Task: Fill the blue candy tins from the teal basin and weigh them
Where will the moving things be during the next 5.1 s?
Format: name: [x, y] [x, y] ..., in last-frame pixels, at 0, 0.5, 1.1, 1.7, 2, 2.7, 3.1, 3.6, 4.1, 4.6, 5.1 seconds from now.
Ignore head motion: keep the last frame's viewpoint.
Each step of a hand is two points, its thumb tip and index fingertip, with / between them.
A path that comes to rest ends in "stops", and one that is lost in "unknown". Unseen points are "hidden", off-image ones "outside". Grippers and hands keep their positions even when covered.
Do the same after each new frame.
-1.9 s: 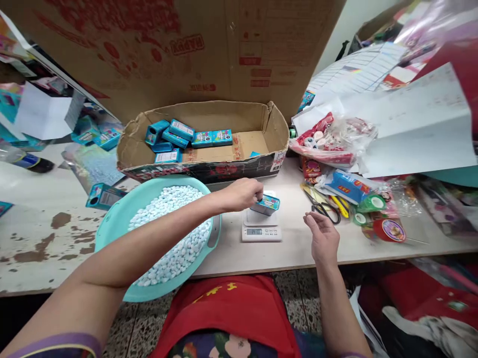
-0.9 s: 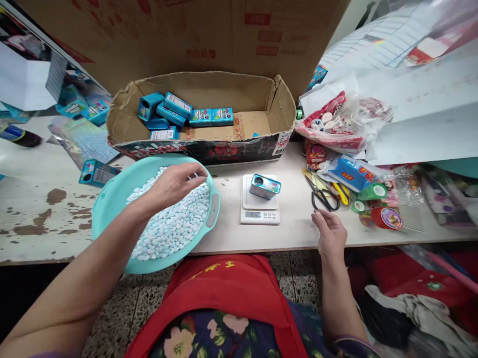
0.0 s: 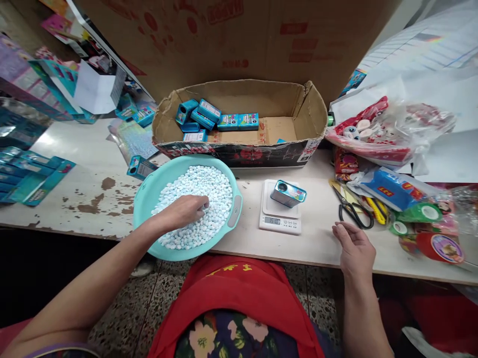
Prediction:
blue candy tin: [288, 194] [288, 194] [288, 194] [151, 158] [97, 200] [86, 185] stops
blue candy tin: [141, 168] [141, 168] [141, 168] [141, 168] [141, 168] [139, 168] [109, 173] [100, 183] stops
blue candy tin: [209, 110] [209, 110] [209, 110] [209, 110] [209, 110] [203, 119] [221, 102] [220, 165] [244, 199] [267, 201] [235, 203]
left hand: [203, 211]/[205, 212] [252, 186]/[252, 187] [277, 172]/[279, 170] [156, 172]/[140, 145] [99, 194]/[87, 200] [137, 167]/[131, 160] [111, 165]/[103, 162] [196, 177]/[194, 155] [232, 225]/[231, 208] [205, 219]/[207, 198] [204, 195]/[201, 188]
right hand: [338, 225]/[341, 223] [333, 220]/[336, 218] [339, 226]/[341, 224] [328, 193]/[333, 188] [241, 122]/[241, 110] [206, 121]/[199, 110] [218, 98]/[219, 88] [218, 168]/[229, 144] [222, 215]/[249, 175] [261, 197]/[266, 188] [220, 201]/[228, 186]

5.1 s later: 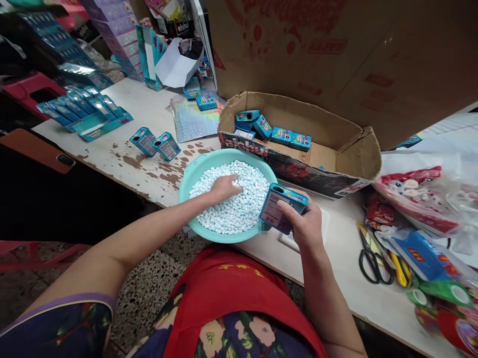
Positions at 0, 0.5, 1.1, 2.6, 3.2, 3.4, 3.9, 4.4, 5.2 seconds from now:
blue candy tin: [283, 208] [253, 194] [250, 194] [255, 193] [282, 198] [267, 195] [248, 192] [250, 189] [253, 188]
left hand: [243, 189]/[239, 182] [241, 153]/[238, 155] [251, 158]/[243, 155] [246, 147]/[248, 166] [245, 197]/[243, 193] [238, 175]/[234, 177] [238, 150]/[233, 156] [245, 151]/[239, 156] [258, 141]/[249, 152]
right hand: [278, 201]/[284, 191] [246, 198]/[251, 186] [241, 197]/[248, 185] [249, 200]/[255, 185] [271, 201]/[280, 188] [258, 198]/[266, 185] [239, 196]/[245, 183] [240, 194]/[246, 182] [247, 194]/[252, 179]

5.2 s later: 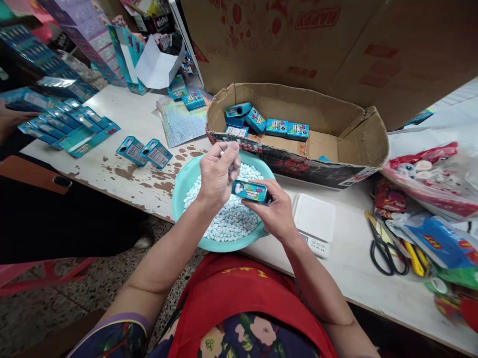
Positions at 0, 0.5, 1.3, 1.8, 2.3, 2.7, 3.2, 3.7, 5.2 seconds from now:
blue candy tin: [249, 192] [248, 192] [273, 199] [328, 215] [324, 215] stops
left hand: [246, 143]/[238, 155] [238, 146]/[232, 158] [243, 154]/[237, 162] [251, 213]/[251, 203] [253, 214]/[251, 208] [252, 215]/[251, 207] [249, 215]/[247, 212] [248, 211]/[244, 209] [253, 207]/[248, 203]
right hand: [243, 199]/[247, 183] [241, 199]/[247, 183] [270, 210]/[280, 190] [327, 216]/[336, 208] [378, 243]/[374, 236] [359, 263]/[366, 261] [348, 265]/[352, 262] [345, 265]/[377, 269] [352, 266]/[373, 262]

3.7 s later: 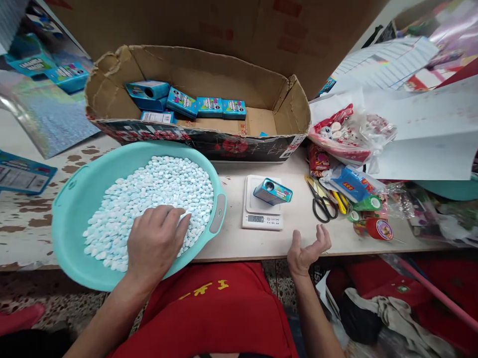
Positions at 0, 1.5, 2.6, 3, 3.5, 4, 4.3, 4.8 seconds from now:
blue candy tin: [272, 192] [272, 192] [272, 192] [272, 192] [267, 186] [188, 190] [190, 187] [274, 186]
left hand: [187, 218]/[182, 215] [191, 211]/[186, 208] [191, 220]/[193, 213] [185, 219]/[192, 214] [166, 205]/[176, 200] [142, 177]/[157, 181] [145, 186]/[151, 189] [148, 230]/[140, 211]
right hand: [296, 231]/[318, 225] [301, 229]/[315, 219] [295, 227]/[304, 218] [295, 225]/[307, 214] [265, 193]/[275, 181] [186, 199]/[181, 181] [186, 199]/[185, 176] [276, 192]/[287, 183]

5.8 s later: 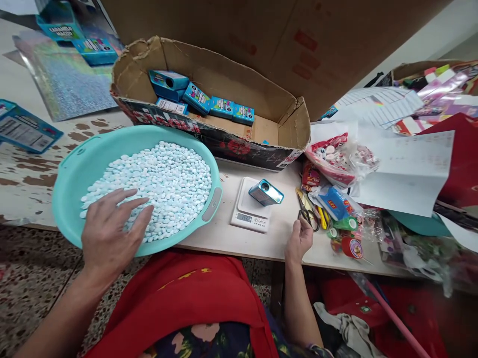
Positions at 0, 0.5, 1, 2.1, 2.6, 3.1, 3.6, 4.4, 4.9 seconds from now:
blue candy tin: [266, 193] [266, 193] [278, 172] outside outside stops
blue candy tin: [169, 83] [169, 83] [169, 83] [163, 91] [115, 120] [208, 166] [207, 178] [158, 170] [158, 170]
left hand: [149, 210]/[149, 201] [152, 211]/[153, 202] [143, 206]/[141, 192] outside [117, 152]/[51, 99] [146, 186]/[133, 165] [178, 182]/[170, 176] [84, 108]/[95, 125] [99, 109]/[104, 130]
right hand: [299, 221]/[301, 218] [293, 217]/[296, 210] [271, 184]/[281, 177] [155, 76]/[160, 69] [126, 113]/[114, 64] [184, 168]/[207, 146] [194, 166]/[208, 155] [135, 185]/[145, 165] [131, 181]/[147, 162]

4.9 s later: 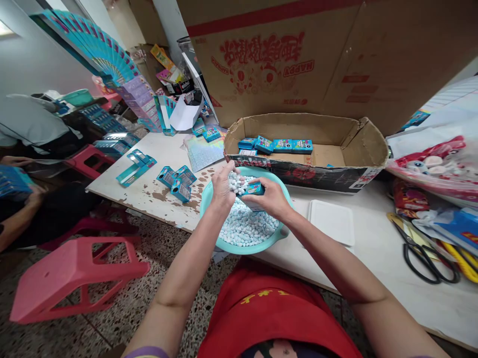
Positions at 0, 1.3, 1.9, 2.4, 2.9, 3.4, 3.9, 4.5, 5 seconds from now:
blue candy tin: [252, 191] [257, 187] [270, 193] [255, 194] [254, 194] [256, 193] [257, 208] [305, 219] [350, 228]
left hand: [236, 161]/[234, 170] [234, 160]/[236, 166] [253, 196]/[247, 200] [233, 161]/[233, 169] [235, 154]/[236, 169] [231, 152]/[237, 171] [235, 158]/[238, 180] [239, 216]/[239, 211] [240, 215]/[239, 215]
right hand: [241, 197]/[247, 186] [251, 193]/[257, 181] [263, 193]/[271, 180] [244, 200]/[251, 188] [244, 197]/[251, 185] [245, 196]/[252, 182] [249, 210]/[256, 193] [309, 218]/[315, 199] [348, 224]/[355, 213]

